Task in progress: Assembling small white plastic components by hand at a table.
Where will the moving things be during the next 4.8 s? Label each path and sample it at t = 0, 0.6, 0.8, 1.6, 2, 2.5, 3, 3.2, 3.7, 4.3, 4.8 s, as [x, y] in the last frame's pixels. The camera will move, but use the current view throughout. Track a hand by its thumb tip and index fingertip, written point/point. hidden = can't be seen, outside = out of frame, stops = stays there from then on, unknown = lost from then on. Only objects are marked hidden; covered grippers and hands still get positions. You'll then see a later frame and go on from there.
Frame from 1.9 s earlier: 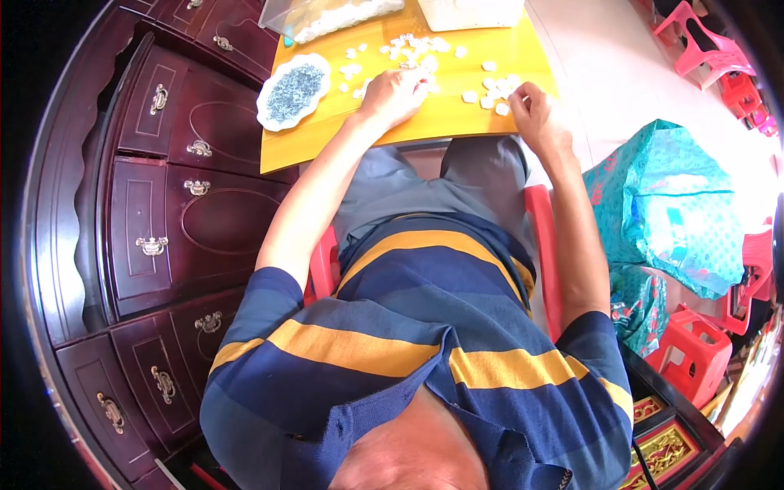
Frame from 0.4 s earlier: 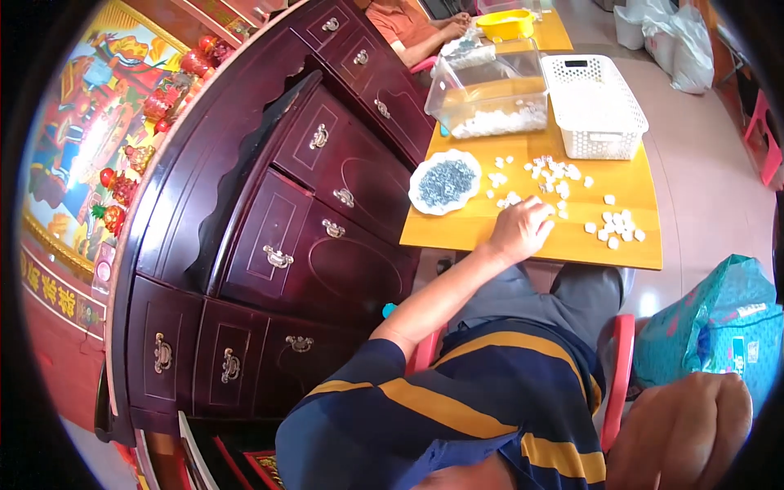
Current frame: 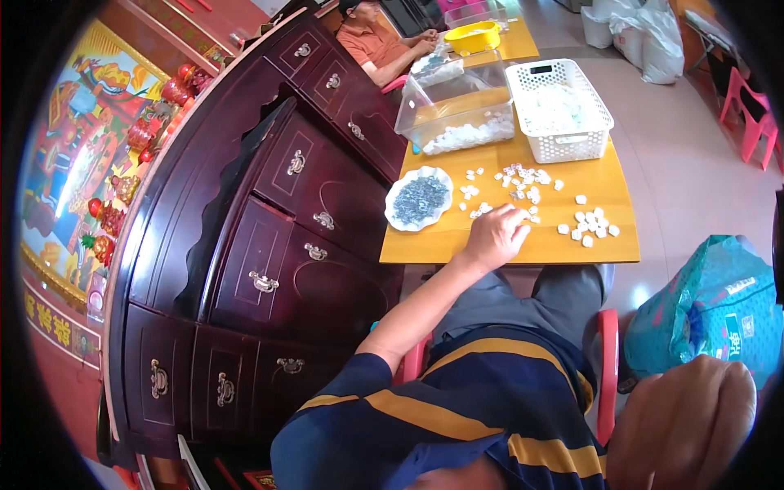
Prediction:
left hand: [525, 226]/[525, 220] [527, 215]/[525, 211] [537, 220]/[535, 213] [531, 218]/[533, 212] [538, 220]/[533, 220] [534, 223]/[531, 224] [536, 220]/[532, 219] [535, 221]/[531, 220] [538, 219]/[533, 223] [545, 245]/[541, 246] [546, 252]/[545, 247]
right hand: [732, 424]/[721, 442] [573, 321]/[579, 319] [541, 313]/[549, 313] unknown

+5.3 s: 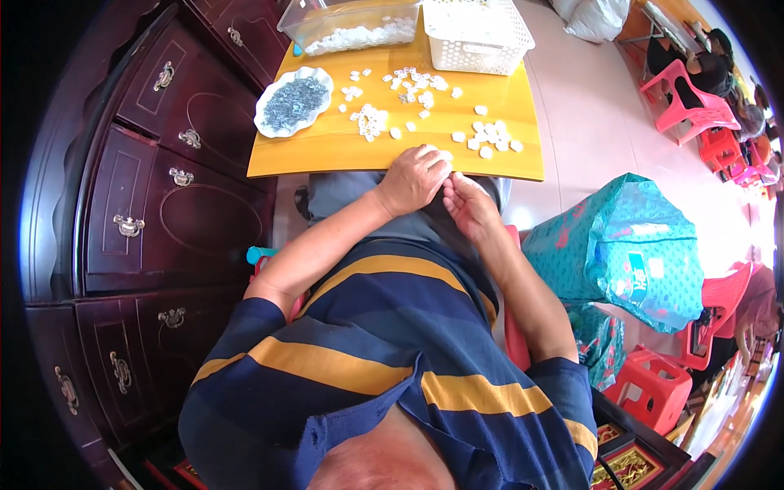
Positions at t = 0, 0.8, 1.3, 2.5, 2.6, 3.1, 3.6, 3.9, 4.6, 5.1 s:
left hand: [444, 176]/[446, 166] [419, 182]/[422, 178] [418, 181]/[422, 179] [421, 181]/[424, 172] [421, 181]/[424, 173] [424, 184]/[426, 174] [421, 185]/[425, 175] [424, 187]/[427, 176] [396, 133]/[398, 127] [396, 138]/[389, 133]
right hand: [459, 172]/[451, 175] [431, 196]/[424, 202] [434, 188]/[423, 186] [433, 186]/[432, 185] [433, 186]/[431, 185] [433, 187]/[431, 187] [428, 190]/[429, 190] [428, 191]/[429, 190] [434, 185]/[434, 184] [437, 181]/[438, 181]

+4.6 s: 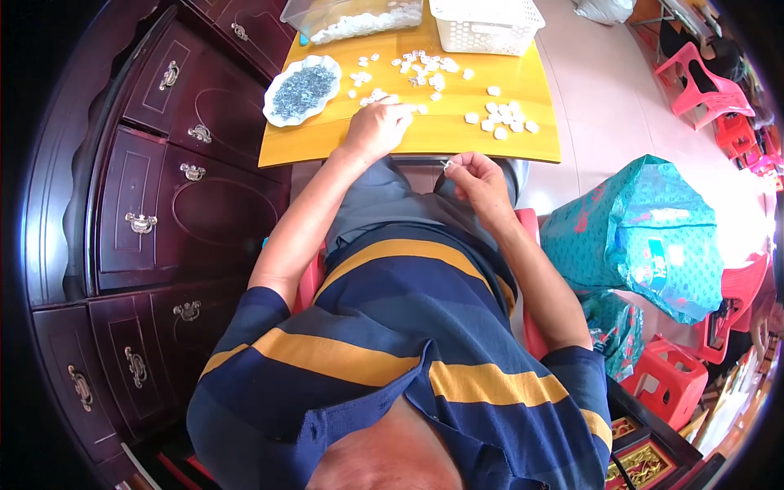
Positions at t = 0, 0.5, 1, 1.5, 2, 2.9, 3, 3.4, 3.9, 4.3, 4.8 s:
small white plastic insert: [447, 163] [450, 161] [456, 157] [472, 150] [461, 155] [440, 170] [440, 171] [440, 174] [435, 178] hidden hidden
left hand: [409, 116]/[410, 110] [408, 122]/[401, 116] [429, 153]/[433, 156] [473, 202]/[475, 195] [444, 180]/[448, 175] [426, 172]/[432, 157] [426, 173]/[432, 157] [428, 175]/[434, 162] [431, 182]/[440, 169] [443, 181]/[445, 154] [444, 176]/[447, 161]
right hand: [449, 168]/[450, 167] [452, 164]/[453, 164] [457, 160]/[457, 162] [476, 152]/[469, 153] [463, 157]/[461, 156] [443, 172]/[443, 171] unknown

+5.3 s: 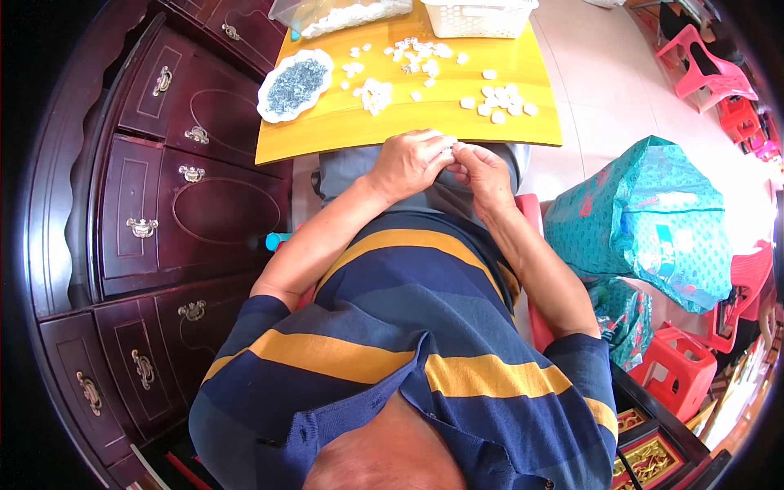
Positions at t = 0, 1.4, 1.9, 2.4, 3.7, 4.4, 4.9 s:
white square plastic housing: [450, 148] [463, 138] [461, 139] [470, 134] [425, 132] hidden hidden
left hand: [452, 154]/[451, 146] [396, 89]/[405, 73] [400, 116]/[402, 92] [407, 147]/[402, 121] [408, 131]/[411, 126] [400, 139]/[400, 143] [360, 112]/[364, 118]
right hand: [456, 147]/[449, 150] [473, 136]/[462, 137] [471, 137]/[460, 139] [476, 127]/[479, 129] [423, 133]/[415, 142] [410, 140]/[410, 144] [394, 116]/[398, 119]

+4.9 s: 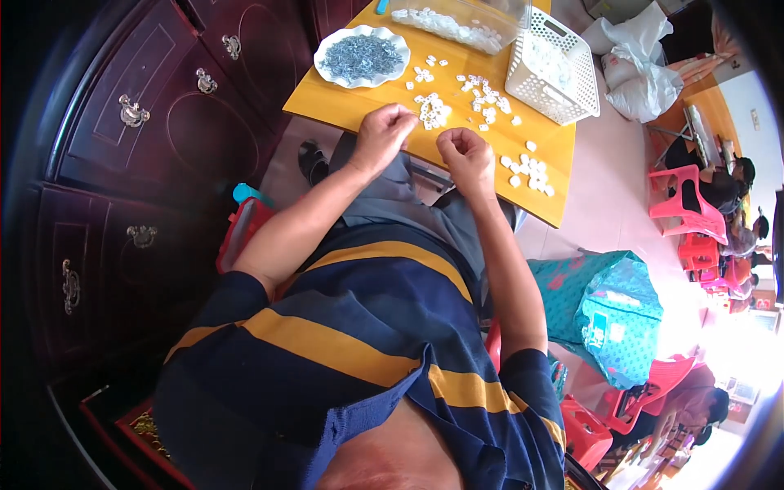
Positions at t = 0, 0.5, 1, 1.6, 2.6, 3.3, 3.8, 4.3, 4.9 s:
small white plastic insert: hidden hidden [427, 132] hidden [456, 181] [450, 181] [448, 184] [450, 182] [456, 180]
left hand: [417, 119]/[416, 126] [409, 108]/[407, 116] [408, 108]/[407, 114] [412, 113]/[411, 120] [446, 170]/[443, 173] [445, 174]/[443, 176] [446, 179]/[444, 179] [444, 161]/[444, 154] [446, 112]/[441, 107]
right hand: [443, 139]/[443, 142] [460, 128]/[460, 127] [427, 146]/[430, 144] [433, 143]/[438, 140] [460, 182]/[459, 170] [453, 184]/[460, 185] [453, 187]/[462, 187] [452, 184]/[462, 186] [460, 182]/[467, 183]

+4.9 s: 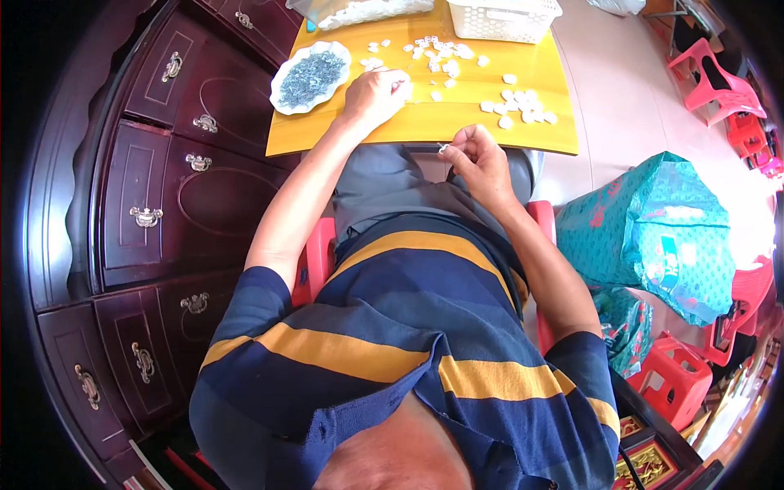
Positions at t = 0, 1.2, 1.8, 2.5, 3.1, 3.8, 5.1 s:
white square plastic housing: hidden [423, 139] hidden hidden [424, 146] [430, 157] [428, 159]
left hand: [408, 88]/[403, 85] [423, 144]/[426, 135] [414, 142]/[417, 134] [413, 140]/[418, 134] [423, 154]/[427, 141] [431, 163]/[436, 149] [436, 169]/[437, 151]

